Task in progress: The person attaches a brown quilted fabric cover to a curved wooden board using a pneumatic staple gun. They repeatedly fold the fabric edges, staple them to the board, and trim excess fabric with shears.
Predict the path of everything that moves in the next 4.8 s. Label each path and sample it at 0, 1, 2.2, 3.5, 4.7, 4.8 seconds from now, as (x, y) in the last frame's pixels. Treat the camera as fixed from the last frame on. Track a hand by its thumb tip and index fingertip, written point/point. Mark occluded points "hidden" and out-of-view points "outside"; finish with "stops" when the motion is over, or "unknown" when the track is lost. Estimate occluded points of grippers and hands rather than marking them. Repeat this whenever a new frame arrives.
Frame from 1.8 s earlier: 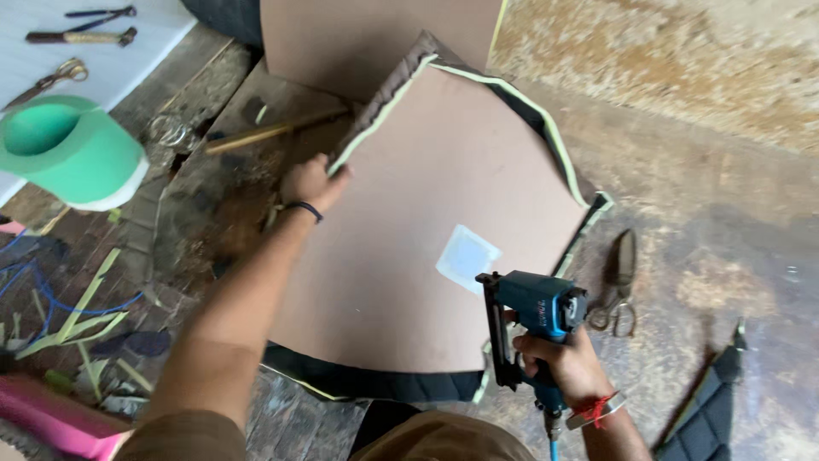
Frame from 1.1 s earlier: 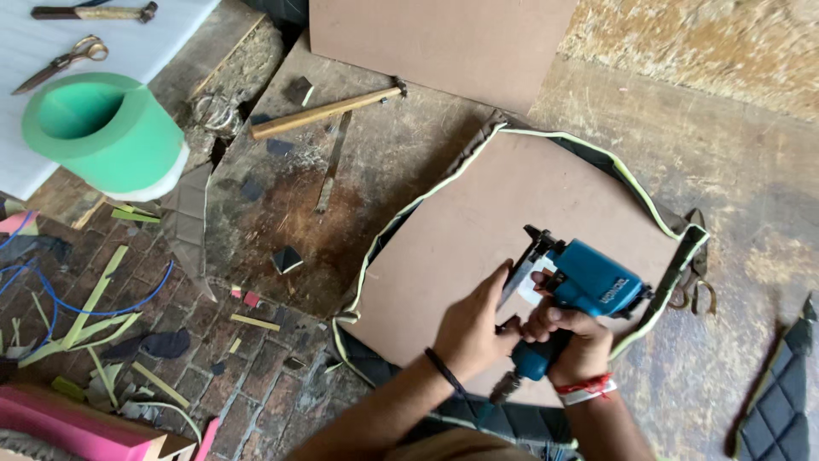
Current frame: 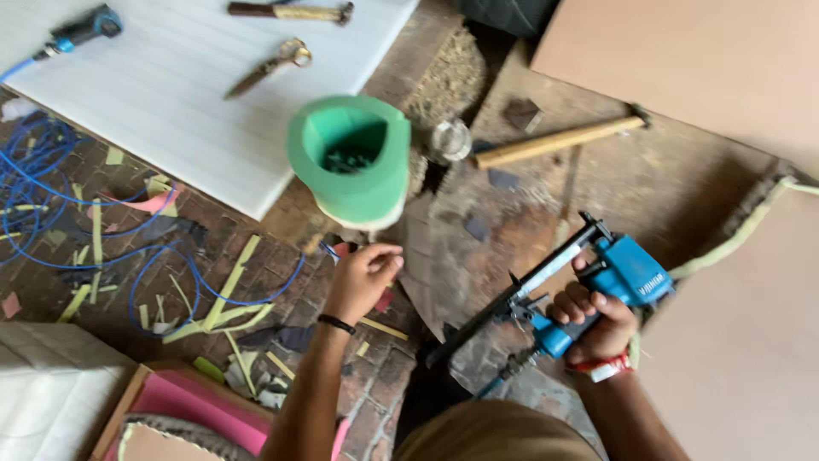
blue pneumatic staple gun: (595, 288) (564, 269) (667, 393) outside outside outside
bunch of metal staple strips: hidden hidden (549, 252) (533, 240) stops
left hand: (399, 260)/(399, 250) (369, 180)/(369, 176) (552, 268)/(542, 260) outside outside outside
right hand: (601, 298)/(579, 265) (554, 265)/(544, 244) (671, 397)/(661, 357) outside outside outside

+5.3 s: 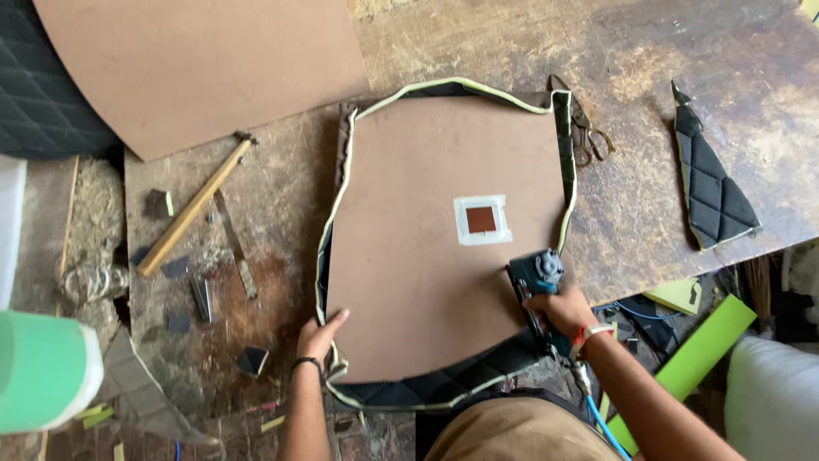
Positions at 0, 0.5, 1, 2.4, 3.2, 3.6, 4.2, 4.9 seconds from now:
curved board with brown quilted cover: (445, 241) (421, 199) (462, 128) (537, 105) (455, 151) (465, 134) (453, 156) (456, 154)
blue pneumatic staple gun: (540, 292) (525, 240) (539, 205) (668, 171) (668, 171) (668, 171) (577, 205) (541, 218)
left hand: (345, 312)/(334, 315) (318, 288)/(294, 307) (442, 154)/(374, 88) (633, 117)/(552, 11) (436, 56)/(413, 19) (472, 30)/(443, 1) outside (472, 25)/outside
right hand: (529, 303)/(536, 305) (521, 256)/(522, 254) (538, 224)/(535, 188) outside/(570, 21) (483, 47)/(486, 94) outside/(508, 20) outside/(503, 12) (544, 241)/(538, 205)

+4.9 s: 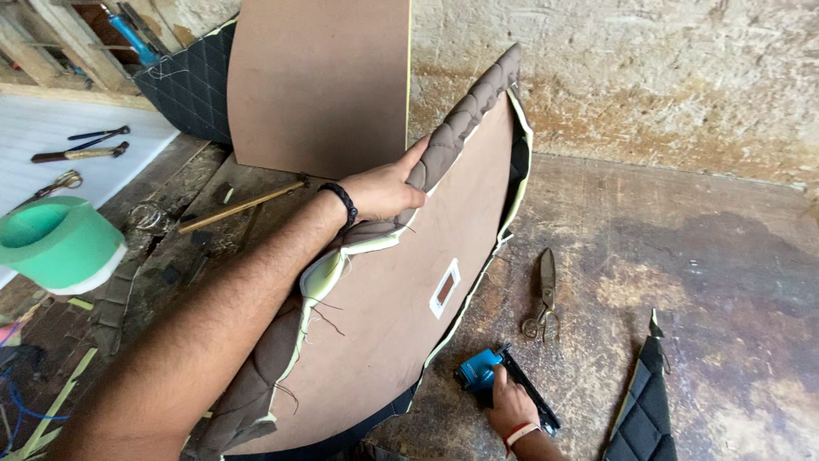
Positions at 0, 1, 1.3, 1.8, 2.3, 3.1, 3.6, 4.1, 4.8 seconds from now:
curved board with brown quilted cover: (403, 282) (420, 287) (416, 287) (412, 286) (415, 297) (420, 296) (408, 287) (396, 301) (394, 302)
blue pneumatic staple gun: (502, 384) (558, 198) (526, 216) (467, 312) (532, 249) (480, 337) (436, 338) (461, 294) (447, 354)
left hand: (423, 202)/(425, 134) (447, 221)/(465, 129) (439, 221)/(453, 126) (409, 227)/(416, 182) (423, 255)/(424, 178) (344, 254)/(383, 245) (371, 288)/(365, 224) (373, 302)/(372, 213) (289, 295)/(347, 274)
right hand: (487, 407)/(499, 369) (542, 217)/(537, 183) (521, 238)/(513, 217) (462, 342)/(458, 309) (517, 276)/(514, 251) (473, 380)/(461, 330) (437, 374)/(438, 357) (446, 321)/(439, 284) (421, 395)/(423, 334)

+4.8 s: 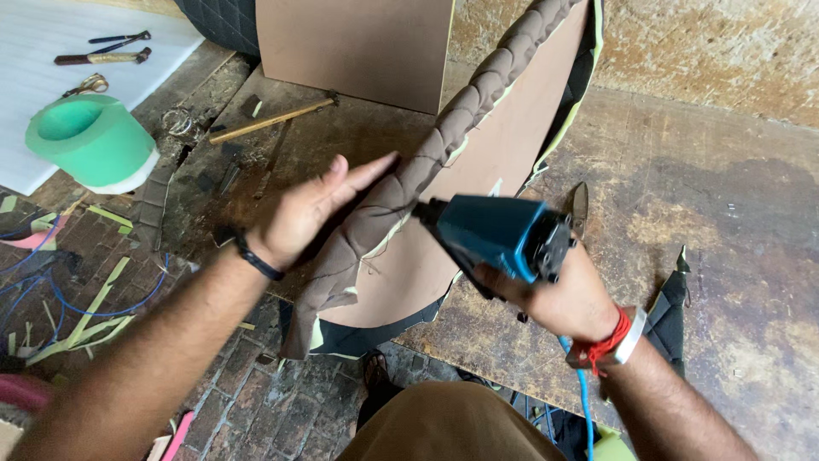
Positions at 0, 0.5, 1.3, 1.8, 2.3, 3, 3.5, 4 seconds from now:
curved board with brown quilted cover: (448, 192) (421, 178) (424, 181) (419, 174) (415, 167) (412, 175) (422, 163) (453, 158)
blue pneumatic staple gun: (496, 246) (470, 246) (476, 264) (482, 276) (465, 287) (481, 232) (532, 306) (526, 301)
left hand: (352, 167)/(397, 167) (380, 229)/(360, 147) (361, 295)/(362, 211) (360, 317)/(339, 206) (357, 307)/(335, 194) (352, 308)/(329, 199) (352, 297)/(330, 226) (307, 299)/(310, 255)
right hand: (473, 275)/(478, 220) (458, 268)/(456, 217) (466, 306)/(458, 254) (471, 321)/(459, 264) (473, 321)/(450, 284) (479, 265)/(477, 215) (522, 322)/(532, 289) (560, 201)/(582, 161)

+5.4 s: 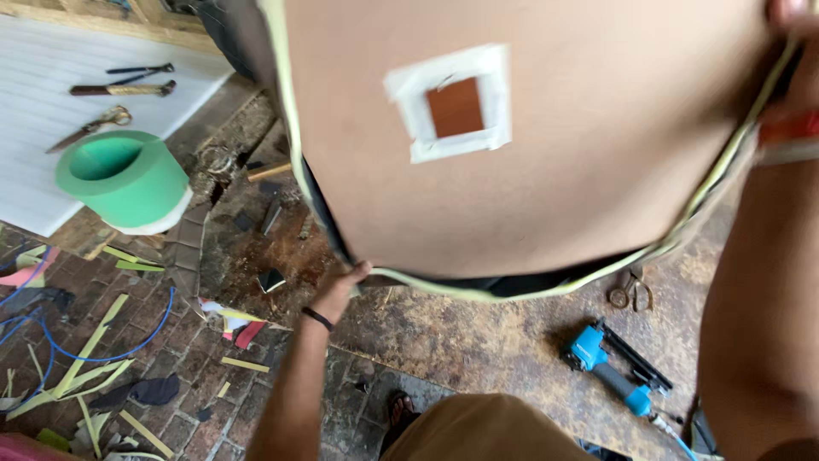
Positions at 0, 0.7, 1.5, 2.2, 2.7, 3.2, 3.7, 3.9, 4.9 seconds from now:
curved board with brown quilted cover: (512, 115) (447, 182) (438, 203) (449, 211) (452, 211) (474, 211) (465, 190) (469, 194) (455, 188)
left hand: (362, 267)/(362, 241) (307, 193)/(304, 179) (347, 281)/(358, 212) (352, 279)/(360, 214) (370, 288)/(371, 227) (369, 281)/(380, 217) (369, 252)/(362, 242) (369, 264)/(361, 257) (358, 251)/(365, 237)
right hand: outside (504, 248)/(486, 247) (388, 271)/(396, 234) (371, 280)/(387, 276) (384, 282)/(392, 294) (449, 285)/(433, 288) (411, 243)/(402, 221) (373, 234)/(367, 225) (357, 209)/(335, 217)

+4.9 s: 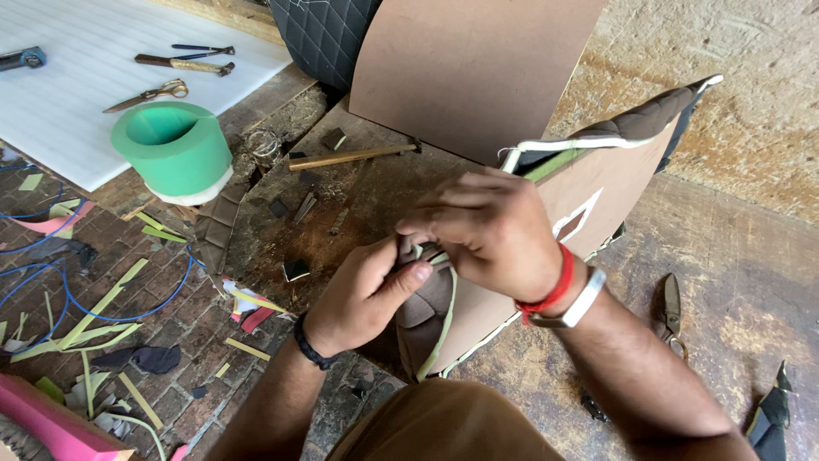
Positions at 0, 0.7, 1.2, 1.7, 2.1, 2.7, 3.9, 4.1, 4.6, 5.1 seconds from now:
curved board with brown quilted cover: (550, 218) (527, 204) (515, 186) (568, 227) (616, 270) (624, 288) (636, 292) (659, 287) (663, 262) (624, 266)
blue pneumatic staple gun: (595, 406) (595, 406) (595, 406) (595, 406) (649, 409) outside (634, 378) (637, 361) (631, 384) (631, 384)
left hand: (423, 270)/(427, 254) (405, 244)/(419, 220) (359, 229)/(401, 179) (474, 273)/(473, 236) (506, 302)/(500, 245) (516, 309)/(519, 243) (525, 338)/(542, 247) (586, 297)/(592, 213) (620, 277)/(630, 273) (667, 170)/(714, 188)
right hand: (432, 223)/(408, 229) (493, 228)/(438, 296) (417, 242)/(418, 279) (474, 305)/(464, 311) (607, 421)/(642, 388) (599, 414)/(601, 383) (596, 396)/(600, 407) (609, 376)/(622, 366) (599, 334)/(593, 329) (704, 203)/(684, 233)

